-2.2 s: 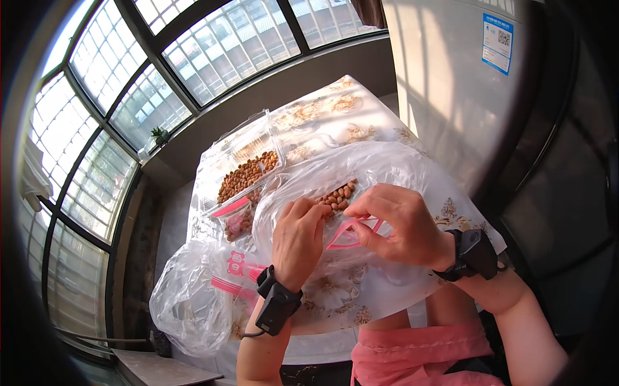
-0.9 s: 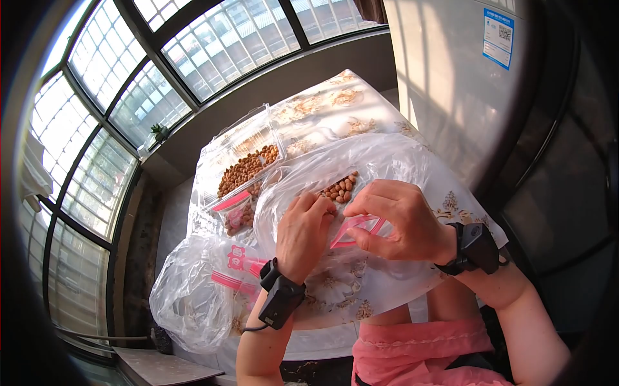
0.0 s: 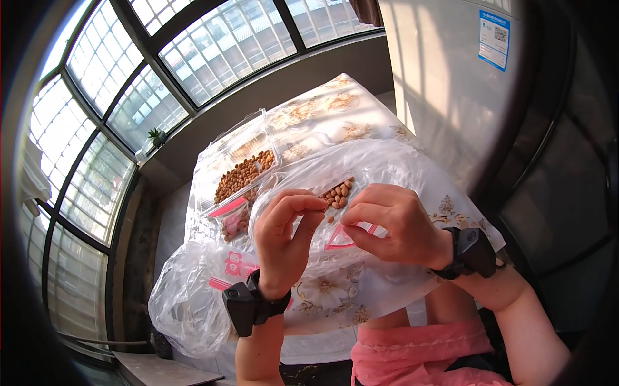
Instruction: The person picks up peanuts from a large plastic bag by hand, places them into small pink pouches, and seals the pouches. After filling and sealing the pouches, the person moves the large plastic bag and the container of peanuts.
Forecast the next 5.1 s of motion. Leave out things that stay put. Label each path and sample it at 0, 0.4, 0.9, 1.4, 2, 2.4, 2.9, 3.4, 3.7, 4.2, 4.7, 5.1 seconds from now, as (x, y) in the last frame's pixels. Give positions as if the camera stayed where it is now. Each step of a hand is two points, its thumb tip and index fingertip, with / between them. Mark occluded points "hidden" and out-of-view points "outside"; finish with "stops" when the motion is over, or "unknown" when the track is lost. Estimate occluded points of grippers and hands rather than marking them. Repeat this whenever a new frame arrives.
left hand: (319, 212)/(321, 205) (351, 236)/(349, 224) (353, 234)/(354, 227) (349, 228)/(345, 220) (350, 230)/(344, 214) (345, 225)/(339, 213) (351, 228)/(343, 213) (352, 229)/(344, 215) (327, 217)/(317, 210) (312, 208)/(310, 204) (324, 224)/(331, 214) (326, 225)/(330, 217)
right hand: (350, 227)/(351, 222) (350, 221)/(352, 217) (351, 213)/(352, 206) (352, 214)/(349, 207) (350, 230)/(339, 218) (351, 228)/(346, 219) (352, 223)/(349, 212) (350, 224)/(348, 213) (349, 225)/(352, 218) (349, 232)/(374, 232) (353, 218)/(374, 222) (351, 222)/(372, 221)

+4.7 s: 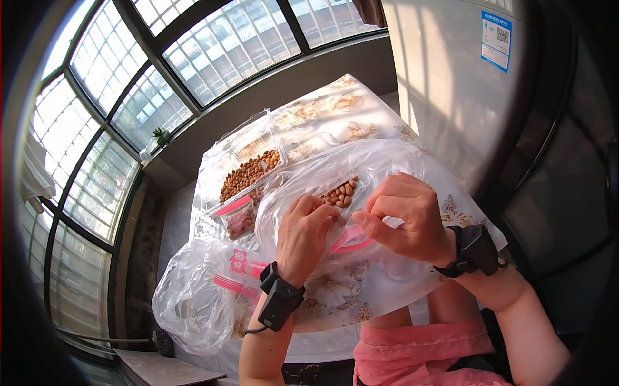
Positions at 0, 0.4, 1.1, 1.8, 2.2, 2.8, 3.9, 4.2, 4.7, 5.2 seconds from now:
small clear pouch with pink zip top: (353, 238) (356, 236) (351, 232) (355, 233) (348, 227) (322, 227) (327, 226) (331, 229) (326, 221) (322, 226)
left hand: (328, 222)/(335, 212) (330, 223)/(334, 215) (329, 213)/(320, 208) (354, 226)/(351, 219) (338, 222)/(342, 216) (308, 217)/(308, 215) (336, 217)/(324, 211) (339, 223)/(333, 211) (330, 211)/(325, 207) (322, 212)/(317, 205)
right hand: (356, 216)/(377, 219) (355, 219)/(376, 219) (364, 226)/(357, 225) (362, 219)/(352, 212) (372, 196)/(369, 191) (360, 217)/(350, 207) (351, 209)/(345, 203) (350, 201)/(347, 196) (337, 191)/(340, 184) (327, 221)/(327, 211)

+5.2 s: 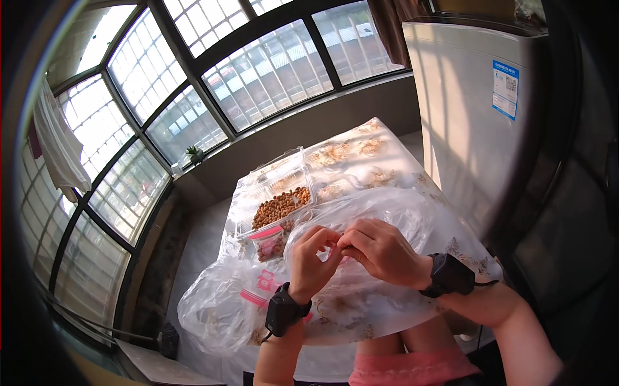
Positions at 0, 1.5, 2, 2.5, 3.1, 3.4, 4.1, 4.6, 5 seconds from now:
small clear pouch with pink zip top: (340, 257) (344, 258) (345, 258) (343, 259) (348, 254) (350, 259) (336, 257) (335, 245) (338, 247)
left hand: (342, 246)/(338, 240) (345, 247)/(342, 241) (342, 244)/(340, 240) (340, 243)/(340, 239) (346, 247)/(342, 242) (353, 255)/(349, 246) (335, 239)/(336, 235) (326, 234)/(326, 229) (330, 236)/(329, 231)
right hand: (344, 254)/(345, 246) (347, 248)/(348, 240) (348, 247)/(348, 240) (348, 250)/(348, 245) (354, 230)/(354, 226) (356, 230)/(354, 226) (347, 256)/(345, 249) (365, 247)/(354, 233) (365, 244)/(362, 240)

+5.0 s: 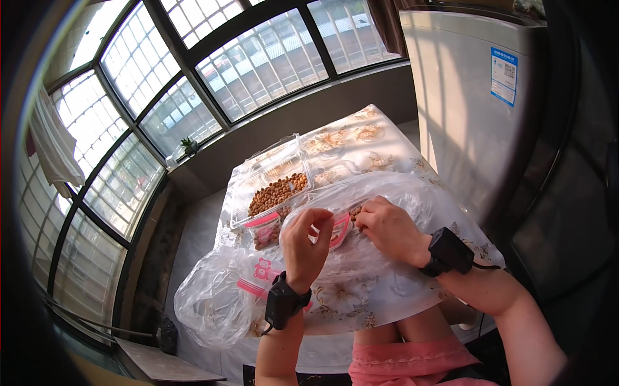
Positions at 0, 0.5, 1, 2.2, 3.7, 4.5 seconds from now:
small clear pouch with pink zip top: (338, 232) (339, 232) (339, 238) (347, 249) (343, 258) (342, 255)
left hand: (329, 220)/(328, 215) (333, 221)/(330, 218) (332, 222)/(331, 218) (339, 224)/(337, 221) (331, 230)/(330, 228) (318, 214)/(318, 218)
right hand: (364, 229)/(361, 225) (365, 230)/(367, 223) (347, 227)/(347, 220) (366, 230)/(362, 226) (359, 260)/(357, 256) (361, 260)/(362, 260)

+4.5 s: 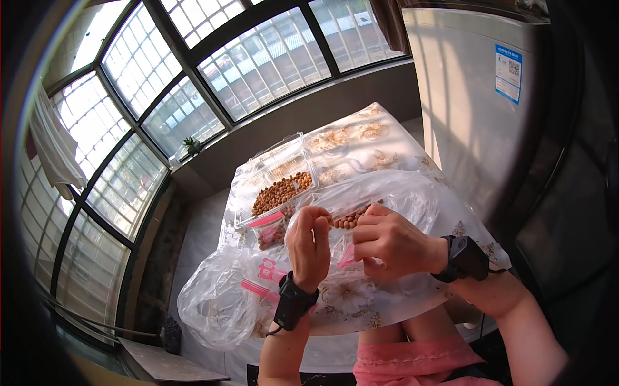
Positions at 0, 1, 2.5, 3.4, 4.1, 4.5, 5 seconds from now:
small clear pouch with pink zip top: (347, 255) (349, 239) (347, 224) (348, 223) (348, 223) (348, 229) (351, 235)
left hand: (323, 213)/(324, 218) (355, 230)/(349, 228) (342, 222)/(339, 215) (344, 223)/(341, 216) (343, 223)/(341, 216) (333, 225)/(340, 214) (342, 233)/(346, 219)
right hand: (367, 260)/(368, 260) (359, 231)/(354, 224) (380, 226)/(372, 222) unknown

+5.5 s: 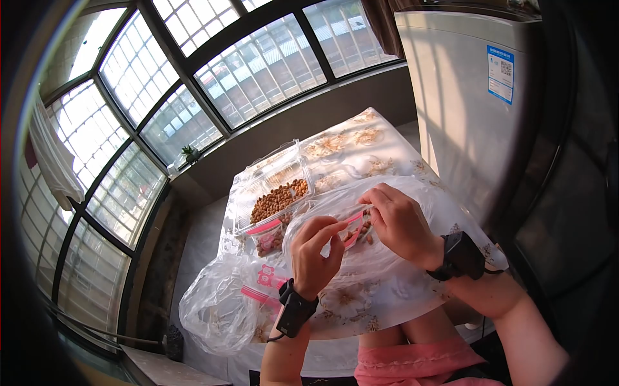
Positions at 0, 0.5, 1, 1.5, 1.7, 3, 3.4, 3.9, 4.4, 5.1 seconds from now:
small clear pouch with pink zip top: (352, 231) (352, 231) (354, 232) (358, 235) (357, 234) (365, 248) (364, 249) (348, 240) (354, 235) (354, 244)
left hand: (334, 234)/(345, 223) (334, 234)/(344, 224) (340, 238)/(347, 227) (345, 241)/(349, 225) (347, 243)/(351, 225) (330, 227)/(334, 221) (352, 237)/(348, 227) (341, 235)/(339, 229) (338, 235)/(340, 229) (341, 241)/(346, 232)
right hand: (368, 217)/(365, 206) (369, 239)/(370, 229) (372, 239)/(372, 232) (373, 224)/(378, 218) (369, 217)/(375, 214) (361, 225)/(364, 220) (361, 231)/(364, 226) (354, 243)/(354, 236) (370, 216)/(364, 207) (375, 233)/(367, 230)

